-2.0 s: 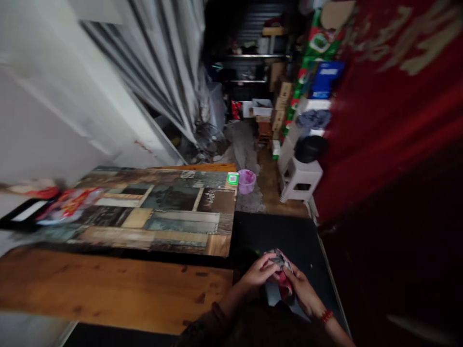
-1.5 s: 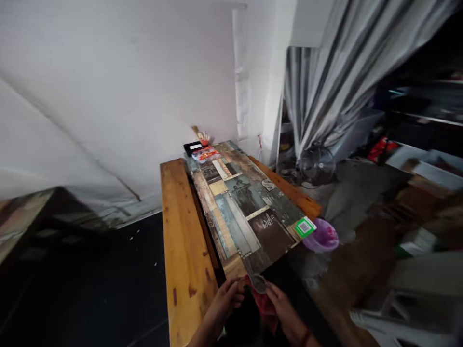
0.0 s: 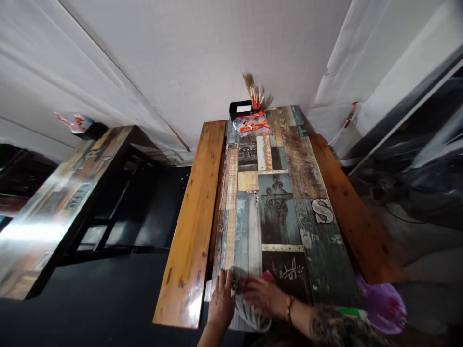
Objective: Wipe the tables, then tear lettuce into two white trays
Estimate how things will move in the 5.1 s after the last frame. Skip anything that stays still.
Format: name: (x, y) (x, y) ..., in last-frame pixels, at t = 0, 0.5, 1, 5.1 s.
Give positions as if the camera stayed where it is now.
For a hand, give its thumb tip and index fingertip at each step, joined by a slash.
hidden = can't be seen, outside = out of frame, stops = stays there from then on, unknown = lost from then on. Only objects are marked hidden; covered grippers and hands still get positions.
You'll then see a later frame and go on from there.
gray and pink cleaning cloth: (250, 289) (269, 182) hidden (315, 277)
left hand: (228, 295)/(229, 272) (236, 301)/(231, 271) (232, 296)/(229, 270) unknown
right hand: (253, 312)/(240, 302) (256, 185)/(256, 175) unknown

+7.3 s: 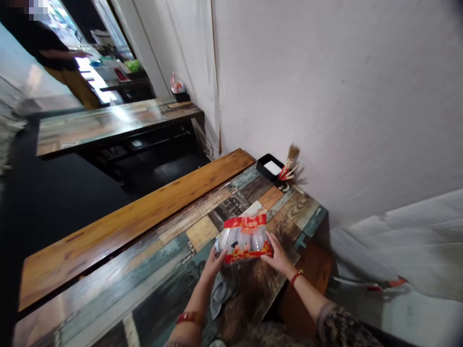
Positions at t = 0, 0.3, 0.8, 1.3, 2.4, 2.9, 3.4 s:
red and clear bag of plastic cups: (245, 238) (249, 231) (310, 190) (325, 185) (324, 170) (319, 173) (328, 180)
left hand: (229, 244)/(222, 239) (236, 240)/(229, 240) (298, 191)/(292, 193) (315, 186)/(314, 184) (311, 179)/(302, 171) (306, 184)/(292, 179) (310, 185)/(298, 174)
right hand: (265, 254)/(267, 231) (262, 243)/(261, 224) unknown

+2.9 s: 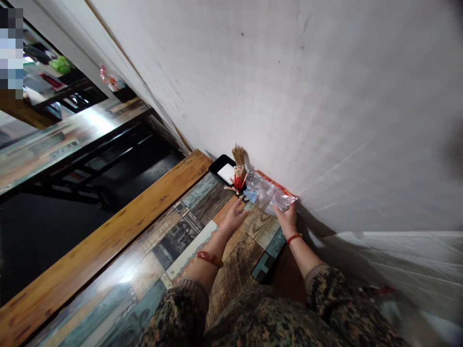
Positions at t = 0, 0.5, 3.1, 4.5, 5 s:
red and clear bag of plastic cups: (269, 193) (271, 211) (268, 196) (266, 210) (268, 208)
left hand: (252, 211)/(243, 199) (249, 221)/(242, 197) (269, 211)/(258, 193) (200, 259)/(194, 249) (217, 250)/(210, 239)
right hand: (275, 206)/(287, 195) (288, 220)/(285, 200) (280, 204)/(286, 196) (276, 228)/(283, 217) (291, 222)/(285, 222)

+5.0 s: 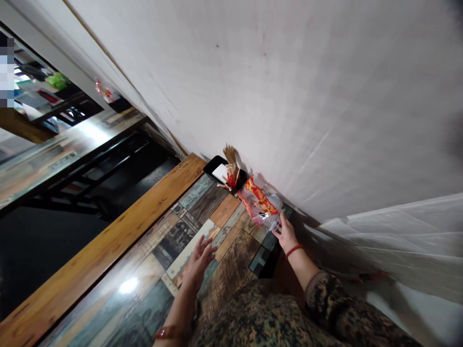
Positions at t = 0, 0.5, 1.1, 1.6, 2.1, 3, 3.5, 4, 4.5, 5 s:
red and clear bag of plastic cups: (260, 202) (256, 198) (246, 225) (207, 273) (191, 305) outside outside outside outside outside
left hand: (211, 243)/(205, 235) (209, 243)/(203, 235) (232, 242)/(216, 212) (192, 296)/(185, 268) (177, 330)/(165, 298) outside/(142, 322) outside/(132, 341) outside outside/(137, 345) (117, 345)/(130, 346)
right hand: (282, 213)/(277, 215) (273, 200)/(273, 198) (263, 214)/(262, 213) (222, 254)/(219, 257) (202, 296)/(205, 296) outside (126, 313)/(129, 312) outside/(127, 342) outside (141, 343)/(135, 327)

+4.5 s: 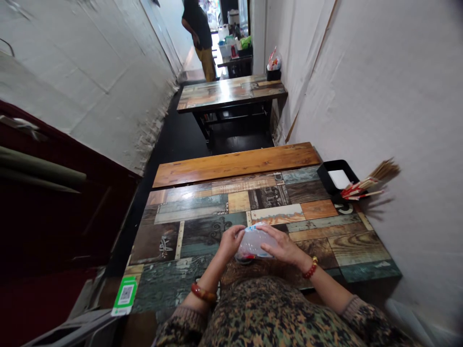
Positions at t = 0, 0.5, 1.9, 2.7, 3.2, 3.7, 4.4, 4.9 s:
red and clear bag of plastic cups: (255, 242) (260, 234) (263, 213) (236, 216) (248, 217) (282, 213) (323, 210) (333, 208)
left hand: (244, 231)/(246, 230) (248, 220)/(250, 227) (246, 216)/(247, 222) (246, 215)/(245, 215) (261, 219)/(261, 219) (283, 220)/(285, 217) (320, 204)/(306, 192) (295, 201)/(281, 194)
right hand: (262, 246)/(256, 229) (266, 233)/(263, 221) (268, 229)/(258, 218) (262, 223)/(252, 213) (268, 225)/(262, 215) (295, 224)/(290, 216) (319, 224)/(324, 196) (345, 223)/(348, 211)

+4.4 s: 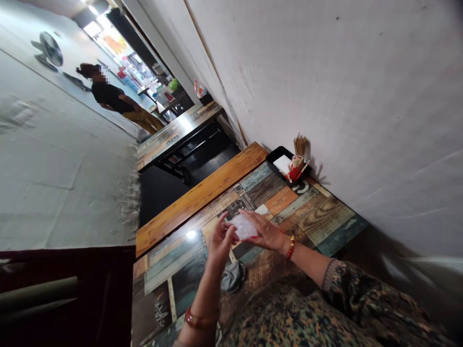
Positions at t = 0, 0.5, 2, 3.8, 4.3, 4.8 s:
gray and pink cleaning cloth: (232, 278) (232, 278) (232, 278) (232, 278) (236, 272) (242, 263)
red and clear bag of plastic cups: (242, 227) (267, 212) (324, 186) hidden (321, 205) (321, 205)
left hand: (232, 226)/(229, 215) (229, 225)/(225, 220) (259, 218)/(250, 204) (254, 234)/(243, 220) (237, 287)/(234, 263) (232, 272)/(237, 254)
right hand: (243, 242)/(240, 214) (283, 220)/(282, 207) (341, 197)/(350, 186) unknown

